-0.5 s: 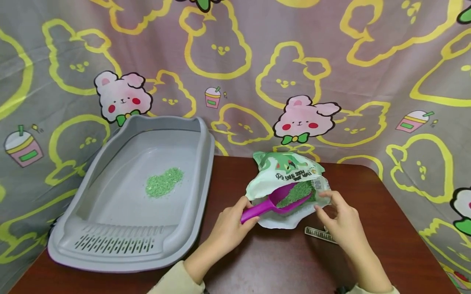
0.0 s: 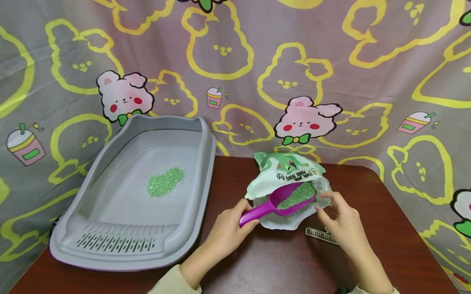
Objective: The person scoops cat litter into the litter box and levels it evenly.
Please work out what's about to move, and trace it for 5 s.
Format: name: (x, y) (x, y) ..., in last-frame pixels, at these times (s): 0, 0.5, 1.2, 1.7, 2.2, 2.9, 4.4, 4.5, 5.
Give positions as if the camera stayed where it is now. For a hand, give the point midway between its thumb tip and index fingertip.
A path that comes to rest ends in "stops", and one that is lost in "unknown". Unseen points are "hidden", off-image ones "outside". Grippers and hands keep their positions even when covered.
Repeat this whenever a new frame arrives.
purple plastic scoop: (279, 203) (281, 206) (276, 208) (270, 206) (250, 192) (221, 176) (163, 159) (161, 160) (148, 163)
left hand: (255, 218) (254, 223) (245, 224) (236, 223) (217, 213) (190, 197) (136, 180) (134, 180) (122, 182)

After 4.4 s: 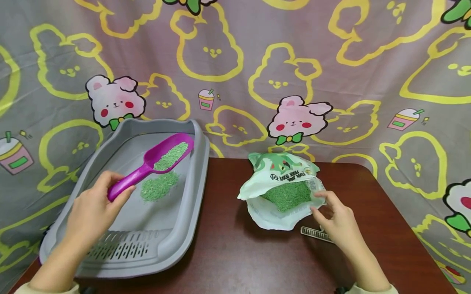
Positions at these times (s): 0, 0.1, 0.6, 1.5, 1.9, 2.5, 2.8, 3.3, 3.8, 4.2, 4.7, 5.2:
purple plastic scoop: (155, 163) (152, 163) (139, 167) (130, 176) (128, 181) (123, 180) (119, 178) (117, 176) (118, 174) (121, 170) (124, 166) (129, 167)
left hand: (127, 184) (125, 184) (113, 186) (104, 191) (104, 191) (97, 188) (92, 186) (89, 185) (89, 183) (90, 182) (94, 181) (97, 185)

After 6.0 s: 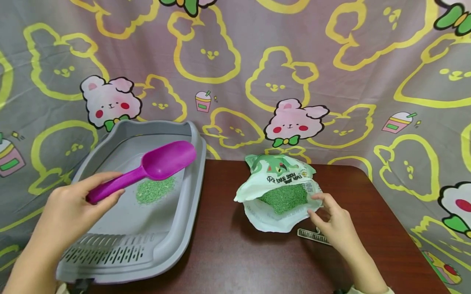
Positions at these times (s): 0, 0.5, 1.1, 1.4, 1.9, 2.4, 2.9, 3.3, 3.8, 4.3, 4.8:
purple plastic scoop: (149, 168) (165, 170) (184, 175) (195, 179) (217, 189) (233, 200) (242, 210) (249, 217) (257, 214) (256, 213) (259, 209)
left hand: (119, 187) (135, 192) (156, 192) (165, 198) (186, 206) (204, 213) (215, 221) (224, 225) (236, 222) (238, 218) (241, 216)

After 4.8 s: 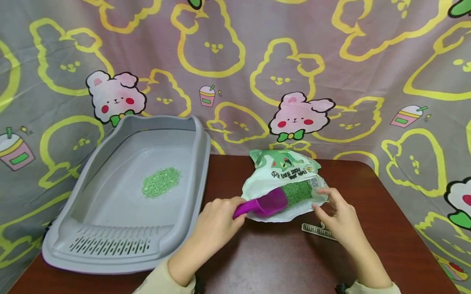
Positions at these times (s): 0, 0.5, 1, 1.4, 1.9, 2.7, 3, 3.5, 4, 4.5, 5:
purple plastic scoop: (263, 204) (264, 203) (269, 199) (271, 196) (271, 195) (272, 196) (273, 196) (273, 197) (273, 196) (273, 199) (273, 201)
left hand: (245, 211) (245, 211) (252, 207) (259, 205) (261, 201) (260, 201) (260, 201) (260, 203) (258, 204) (254, 209) (253, 212)

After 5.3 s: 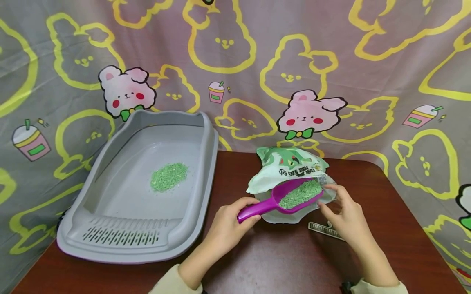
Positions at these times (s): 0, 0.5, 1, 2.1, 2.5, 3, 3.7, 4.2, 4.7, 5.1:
purple plastic scoop: (282, 201) (282, 202) (281, 203) (261, 190) (236, 181) (207, 171) (176, 164) (164, 163) (157, 168) (151, 171)
left hand: (260, 211) (258, 213) (257, 213) (233, 205) (210, 200) (180, 192) (151, 184) (142, 183) (134, 182) (130, 183)

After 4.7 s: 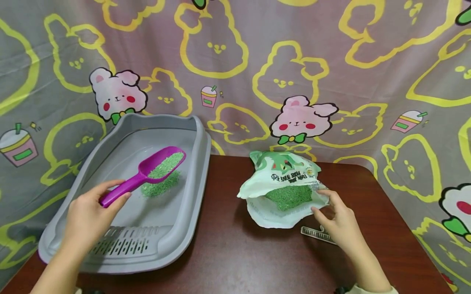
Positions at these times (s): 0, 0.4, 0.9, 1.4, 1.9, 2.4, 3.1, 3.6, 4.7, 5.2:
purple plastic scoop: (147, 173) (141, 176) (138, 180) (136, 184) (132, 183) (127, 182) (120, 180) (122, 181) (127, 173) (132, 169)
left hand: (123, 188) (119, 188) (118, 190) (116, 193) (111, 189) (104, 186) (97, 184) (98, 187) (101, 184) (106, 183)

